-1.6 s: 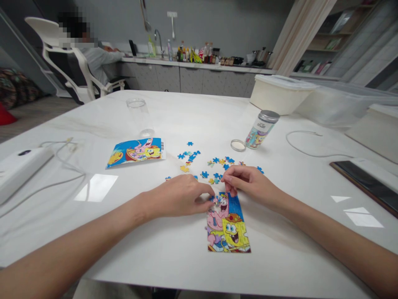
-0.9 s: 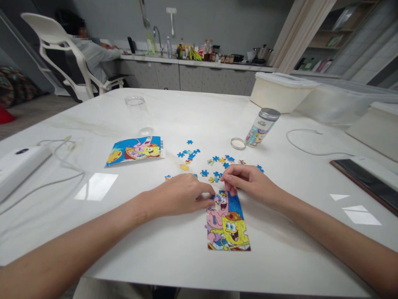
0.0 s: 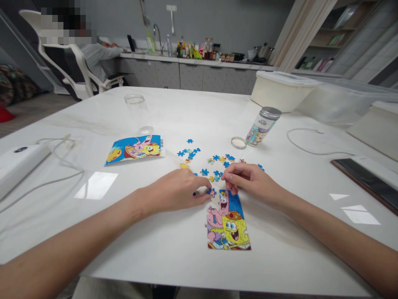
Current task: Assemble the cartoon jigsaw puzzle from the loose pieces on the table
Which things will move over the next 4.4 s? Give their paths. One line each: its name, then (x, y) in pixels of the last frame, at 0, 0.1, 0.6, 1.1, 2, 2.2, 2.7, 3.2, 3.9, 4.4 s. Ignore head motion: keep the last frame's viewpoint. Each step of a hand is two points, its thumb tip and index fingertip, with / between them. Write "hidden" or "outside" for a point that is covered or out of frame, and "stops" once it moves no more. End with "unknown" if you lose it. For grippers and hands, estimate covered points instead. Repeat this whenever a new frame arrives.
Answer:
blue and pink puzzle piece: (213, 193) (213, 193) (213, 194) (213, 193) (212, 194) (212, 194) (212, 191) (211, 186) (208, 182) (209, 182)
left hand: (209, 195)/(209, 192) (208, 194)/(209, 192) (209, 195)/(208, 195) (210, 195)/(208, 190) (208, 195)/(206, 193) (207, 195)/(206, 193) (209, 191)/(207, 191) (207, 188)/(206, 187) (202, 180)/(203, 182) (203, 182)/(202, 182)

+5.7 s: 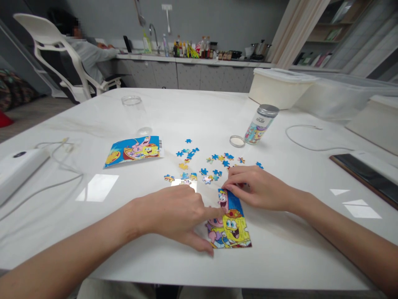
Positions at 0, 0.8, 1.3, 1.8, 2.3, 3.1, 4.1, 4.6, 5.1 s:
left hand: (211, 255)/(221, 213) (211, 255)/(221, 214) (210, 254)/(215, 217) (209, 252)/(213, 215) (209, 252)/(211, 215) stops

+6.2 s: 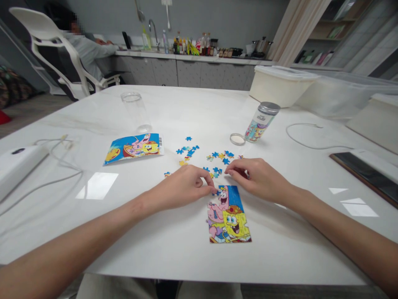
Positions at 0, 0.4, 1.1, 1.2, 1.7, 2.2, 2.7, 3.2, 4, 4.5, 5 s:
blue and pink puzzle piece: (216, 193) (216, 194) (217, 194) (217, 194) (218, 192) (218, 190) (219, 187) (219, 184) (217, 185) (217, 187) (213, 192)
right hand: (230, 172)/(227, 178) (229, 174)/(227, 179) (228, 173)/(228, 180) (228, 174)/(227, 180) (227, 177)/(226, 184) (221, 189)/(222, 196) (219, 185)/(218, 189) (220, 186)/(215, 187) (220, 187)/(220, 186) (220, 189)/(221, 188) (218, 191)/(215, 193)

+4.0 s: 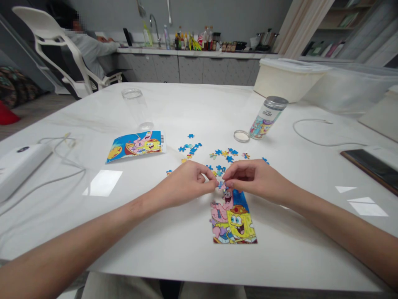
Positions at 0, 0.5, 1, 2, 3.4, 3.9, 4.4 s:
blue and pink puzzle piece: (221, 184) (221, 186) (216, 190) (214, 196) stops
left hand: (217, 186)/(214, 192) (216, 187)/(213, 194) (212, 190)/(211, 196) (210, 197)/(206, 202) (205, 196)/(210, 196) (194, 183)/(189, 186) (185, 207)/(190, 206)
right hand: (224, 186)/(224, 184) (224, 188)/(224, 186) (222, 189)/(218, 191) (224, 195)/(217, 200) (224, 194)/(218, 199) (231, 168)/(227, 173) (236, 164)/(231, 167)

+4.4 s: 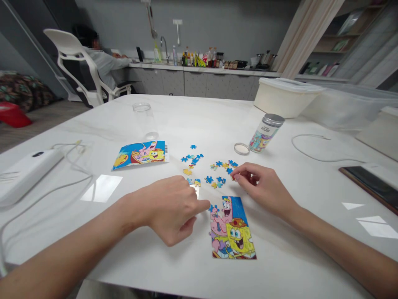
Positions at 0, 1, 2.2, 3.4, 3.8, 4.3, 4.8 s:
left hand: (186, 218)/(190, 216) (202, 210)/(198, 208) (199, 212)/(204, 210) (173, 168)/(168, 173) (182, 178)/(186, 171) (188, 180)/(193, 179) (194, 192)/(201, 195)
right hand: (236, 176)/(232, 178) (235, 177)/(232, 181) (248, 165)/(243, 166) (249, 165)/(248, 169) (247, 168)/(244, 168) (246, 169)/(243, 168) (248, 165)/(243, 165)

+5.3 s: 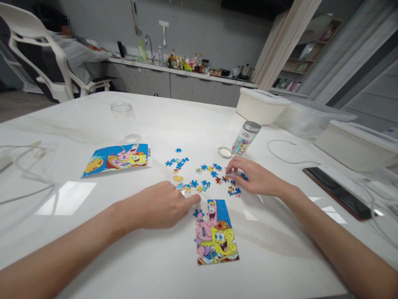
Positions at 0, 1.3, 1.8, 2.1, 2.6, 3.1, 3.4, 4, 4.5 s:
small blue puzzle piece with pink edge: (237, 191) (240, 191) (241, 191) (239, 192) (240, 192) (238, 192) (217, 205) (205, 210) (205, 213)
left hand: (183, 203)/(189, 205) (184, 205)/(188, 206) (184, 205)/(191, 205) (184, 205)/(190, 205) (184, 205)/(191, 205) (185, 205)/(191, 204) (189, 225)/(196, 227) (192, 228)/(194, 232) (192, 229)/(194, 231)
right hand: (233, 176)/(229, 177) (247, 191)/(241, 192) (243, 194)/(243, 192) (245, 193)/(244, 194) (244, 193)/(241, 194) (246, 195)/(241, 196) (221, 207)/(220, 209) (208, 206)/(203, 210) (208, 209)/(203, 214)

